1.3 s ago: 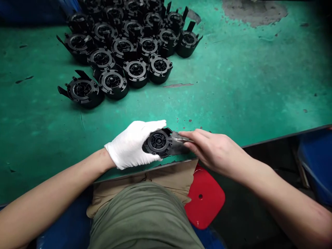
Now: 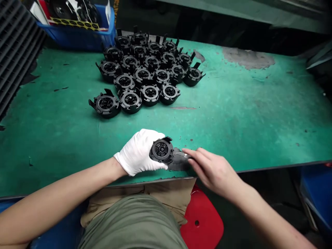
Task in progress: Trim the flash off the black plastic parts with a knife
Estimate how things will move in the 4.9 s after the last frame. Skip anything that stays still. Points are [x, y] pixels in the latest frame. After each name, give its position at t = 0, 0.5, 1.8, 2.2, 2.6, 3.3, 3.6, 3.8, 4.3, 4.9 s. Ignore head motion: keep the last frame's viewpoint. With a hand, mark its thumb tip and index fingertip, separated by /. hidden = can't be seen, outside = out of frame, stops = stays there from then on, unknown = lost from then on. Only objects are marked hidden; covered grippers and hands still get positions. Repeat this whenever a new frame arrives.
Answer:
small metal trimming knife: [186, 158] [176, 155] [182, 166] [171, 160] [169, 159] stops
left hand: [169, 170]/[166, 138] [167, 178]/[167, 135] [167, 171]/[161, 141] [168, 175]/[158, 149] [168, 173]/[165, 148] [167, 163]/[164, 148] [168, 163]/[164, 146] stops
right hand: [190, 160]/[183, 149] [189, 161]/[178, 150] [184, 171]/[179, 155] [179, 174]/[173, 162] [184, 174]/[171, 161] [187, 175]/[174, 165] [187, 173]/[174, 163] [186, 174]/[173, 161] [187, 173]/[174, 162] [181, 171]/[172, 161]

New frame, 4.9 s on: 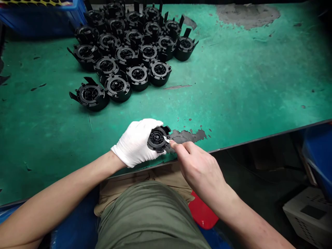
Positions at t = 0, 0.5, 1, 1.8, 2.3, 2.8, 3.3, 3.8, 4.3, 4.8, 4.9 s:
round black plastic part: [158, 139] [159, 138] [160, 142] [162, 142] stops
small metal trimming knife: [168, 141] [169, 140] [188, 140] [184, 137] [178, 139] [176, 139] [176, 139] [177, 139] [177, 138] [187, 141] [186, 146]
left hand: [167, 148]/[163, 127] [167, 149]/[163, 126] [163, 159]/[165, 121] [167, 160]/[169, 123] [164, 158]/[171, 128] [166, 156]/[171, 131] [167, 156]/[171, 132] [166, 157]/[171, 131] [167, 156]/[172, 132] [175, 159]/[161, 141] [176, 159]/[160, 143]
right hand: [183, 152]/[172, 143] [183, 150]/[172, 142] [198, 147]/[189, 138] [194, 143]/[185, 133] [193, 135]/[178, 133] [190, 134]/[174, 136] [188, 133]/[173, 137] [187, 133]/[174, 135] [186, 132]/[175, 137] [196, 144]/[186, 134] [194, 152]/[185, 139]

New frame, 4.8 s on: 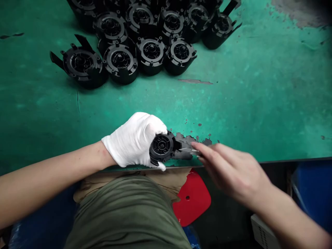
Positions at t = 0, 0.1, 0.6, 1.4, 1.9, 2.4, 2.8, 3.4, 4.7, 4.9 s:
small metal trimming knife: [193, 151] [189, 156] [181, 153] [181, 152] [190, 168] [182, 168] [190, 155] [180, 147] [187, 162] [181, 156]
left hand: [174, 169]/[162, 143] [175, 170]/[160, 145] [173, 166]/[159, 145] [171, 166]/[163, 138] [169, 168]/[168, 134] [171, 172]/[169, 133] [165, 170]/[164, 128] [165, 173]/[174, 129] [165, 174]/[160, 140] [166, 169]/[164, 142]
right hand: [202, 156]/[194, 142] [196, 164]/[191, 149] [197, 169]/[186, 148] [206, 166]/[187, 148] [185, 170]/[182, 152] [180, 168]/[173, 152] [192, 164]/[188, 145] [199, 148]/[184, 139] [194, 167]/[191, 153] [185, 166]/[184, 153]

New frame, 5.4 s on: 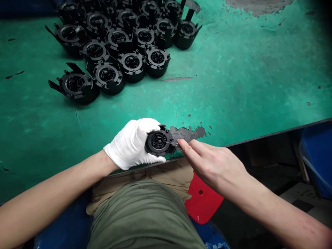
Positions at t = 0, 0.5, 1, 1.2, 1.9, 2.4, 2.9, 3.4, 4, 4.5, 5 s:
small metal trimming knife: [175, 144] [174, 144] [185, 141] [175, 146] [172, 140] [171, 138] [170, 137] [169, 137] [170, 137] [178, 143] [174, 139]
left hand: [167, 161]/[163, 130] [166, 161]/[166, 124] [169, 157]/[156, 130] [171, 160]/[153, 140] [166, 146]/[159, 142] [167, 146]/[159, 140] [163, 149]/[160, 126] [163, 147]/[161, 124] [164, 147]/[161, 121] [162, 151]/[163, 124] [162, 149]/[165, 127]
right hand: [199, 151]/[182, 141] [195, 147]/[179, 141] [191, 150]/[184, 139] [180, 155]/[176, 140] [187, 143]/[176, 138] [186, 140]/[174, 133] [184, 141]/[174, 133] [184, 141]/[173, 132] [186, 143]/[174, 131] [183, 149]/[176, 139] [183, 145]/[176, 137]

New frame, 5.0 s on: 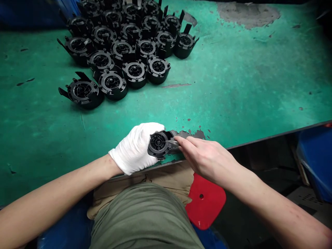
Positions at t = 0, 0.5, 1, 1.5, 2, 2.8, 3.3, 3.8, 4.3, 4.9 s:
small metal trimming knife: [174, 142] [175, 142] [172, 145] [182, 140] [179, 154] [175, 150] [175, 146] [183, 148] [195, 141] [181, 142]
left hand: [163, 152]/[166, 131] [163, 153]/[165, 129] [164, 153]/[165, 131] [166, 156]/[162, 126] [169, 166]/[150, 146] [169, 163]/[166, 129] [167, 162]/[165, 128] [162, 152]/[164, 122] [158, 146]/[161, 119] [152, 138]/[160, 118]
right hand: [183, 148]/[177, 140] [190, 148]/[178, 138] [190, 151]/[178, 144] [188, 149]/[179, 136] [186, 162]/[180, 147] [192, 157]/[180, 147] [195, 154]/[179, 142] [185, 152]/[177, 139] [189, 143]/[188, 139] [186, 148]/[177, 136]

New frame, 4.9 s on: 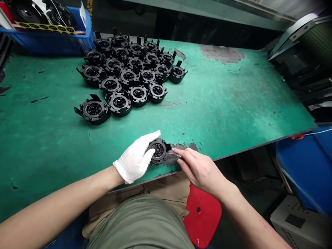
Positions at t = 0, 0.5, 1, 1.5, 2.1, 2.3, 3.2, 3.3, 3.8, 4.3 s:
round black plastic part: [158, 151] [158, 155] [157, 155] [159, 154] [162, 155] [186, 131] [142, 133] [135, 136] [132, 137] [129, 140]
small metal trimming knife: [177, 154] [172, 153] [170, 153] [171, 155] [184, 164] [203, 148] [163, 153] [158, 156] [156, 150] [151, 147]
left hand: [153, 151]/[160, 133] [166, 177]/[163, 138] [164, 168]/[165, 140] [164, 169]/[165, 140] [158, 163]/[162, 143] [153, 152]/[151, 133] [154, 167]/[127, 107] [147, 156]/[121, 110] [143, 153]/[123, 122] [136, 160]/[121, 116]
right hand: [182, 160]/[174, 149] [177, 156]/[170, 150] [180, 155]/[172, 150] [180, 155]/[173, 153] [172, 148]/[169, 154] [198, 143]/[194, 145] [157, 145]/[154, 148] [146, 150]/[146, 153] [143, 134]/[147, 144] [142, 132]/[146, 143]

